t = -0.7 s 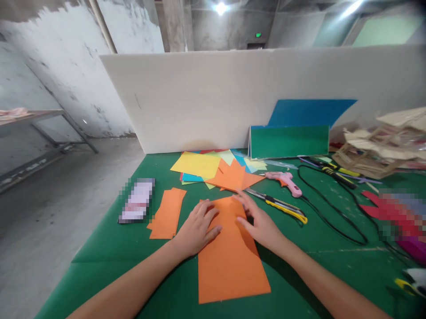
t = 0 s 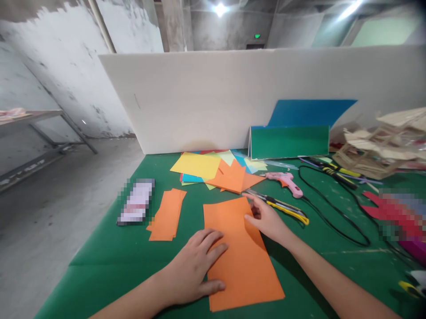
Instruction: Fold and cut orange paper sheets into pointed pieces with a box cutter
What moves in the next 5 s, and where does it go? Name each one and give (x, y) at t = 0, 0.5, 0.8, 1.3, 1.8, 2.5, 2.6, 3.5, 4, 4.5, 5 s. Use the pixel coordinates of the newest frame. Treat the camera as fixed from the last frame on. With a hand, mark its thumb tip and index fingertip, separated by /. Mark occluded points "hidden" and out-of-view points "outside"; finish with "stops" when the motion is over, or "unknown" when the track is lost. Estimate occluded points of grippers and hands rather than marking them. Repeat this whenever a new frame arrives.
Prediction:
orange paper sheet with folds: (238, 248) (238, 252) (239, 251) (244, 253) (244, 250) (244, 251) (244, 251) (237, 255) stops
left hand: (225, 291)/(229, 249) (223, 279)/(225, 254) (222, 271)/(229, 254) (228, 289)/(234, 253) (224, 274)/(227, 249) (225, 278)/(227, 247) (225, 277)/(228, 247) (214, 250)/(217, 250) (208, 247)/(214, 249) (207, 244)/(211, 247) (208, 246)/(209, 248)
right hand: (246, 215)/(241, 197) (245, 243)/(220, 219) (246, 215)/(239, 202) (247, 213)/(244, 198) (250, 203)/(250, 200) (247, 205)/(246, 205) (247, 205)/(246, 204) (226, 246)/(223, 248) (220, 251)/(218, 257) (221, 257)/(219, 260) (223, 263)/(219, 264)

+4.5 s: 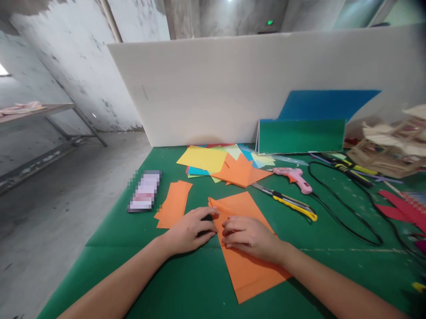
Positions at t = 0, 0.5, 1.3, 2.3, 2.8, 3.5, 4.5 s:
left hand: (213, 232)/(217, 236) (214, 234)/(215, 236) (214, 234)/(215, 236) (213, 235)/(215, 233) (214, 235)/(216, 232) (212, 224)/(219, 224) (216, 228)/(219, 224)
right hand: (227, 245)/(225, 248) (229, 251)/(225, 252) (231, 254)/(225, 255) stops

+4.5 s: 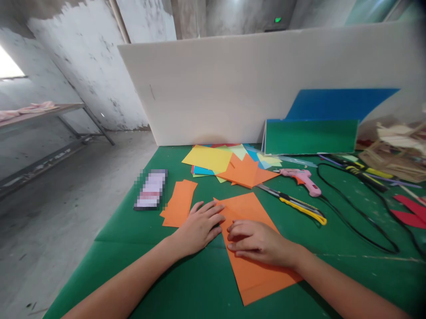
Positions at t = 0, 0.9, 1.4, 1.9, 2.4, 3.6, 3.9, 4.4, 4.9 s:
left hand: (222, 228)/(225, 224) (221, 229)/(222, 221) (224, 221)/(221, 204) (228, 233)/(221, 204) (229, 235)/(222, 204) (231, 241)/(224, 206) (231, 242)/(223, 206) (232, 243)/(223, 204) (232, 244)/(223, 202)
right hand: (237, 255)/(231, 256) (237, 255)/(230, 255) (237, 256)/(229, 256) (237, 255)/(229, 255) (237, 255)/(230, 256) (239, 248)/(232, 249) (237, 223)/(232, 228) (238, 220)/(231, 217) (259, 227)/(273, 237)

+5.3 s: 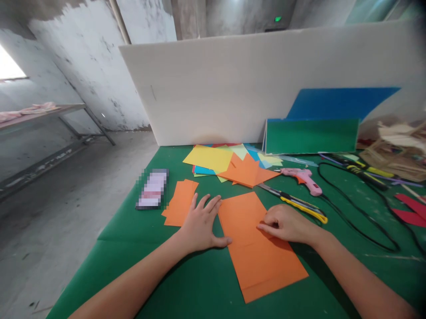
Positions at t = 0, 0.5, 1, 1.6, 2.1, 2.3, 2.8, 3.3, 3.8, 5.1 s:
orange paper sheet with folds: (248, 245) (248, 244) (248, 240) (249, 240) (240, 221) (249, 202) (251, 231) (243, 235) (233, 228) (231, 214)
left hand: (233, 243)/(224, 201) (231, 244)/(232, 217) (237, 212)/(234, 211) (236, 206)/(238, 212) (219, 191)/(221, 198) (222, 185)/(224, 189) (223, 199)/(230, 204) (231, 208)/(232, 204) (235, 218)/(234, 206) (229, 219)/(239, 205)
right hand: (259, 225)/(279, 233) (247, 222)/(249, 218) (246, 221)/(249, 216) (248, 214)/(253, 221) (258, 204)/(264, 211) (280, 188)/(263, 187) (265, 213)/(259, 210) (266, 223)/(252, 228) (256, 228)/(251, 229) (243, 212)/(258, 217)

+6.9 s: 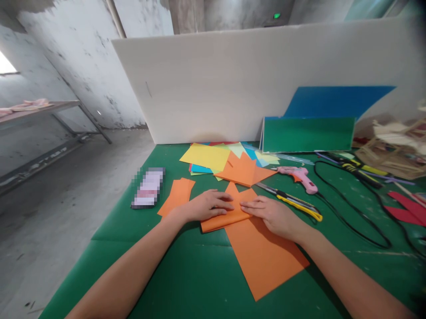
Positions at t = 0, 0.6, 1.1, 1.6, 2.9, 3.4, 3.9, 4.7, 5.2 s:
right hand: (266, 214)/(240, 209) (258, 218)/(239, 215) (253, 221)/(237, 217) (254, 221)/(241, 218) (256, 225)/(241, 225) (234, 232)/(224, 232) (215, 249)/(204, 236) (225, 240)/(213, 228) (224, 246)/(210, 234)

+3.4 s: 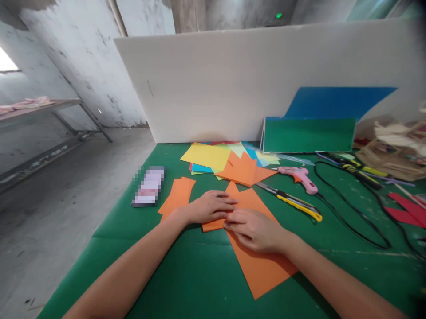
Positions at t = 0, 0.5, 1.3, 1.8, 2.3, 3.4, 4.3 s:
right hand: (235, 231)/(224, 230) (215, 248)/(204, 235) (225, 238)/(214, 227) (224, 244)/(210, 232) (223, 243)/(208, 234) (217, 246)/(204, 234) (234, 230)/(228, 234)

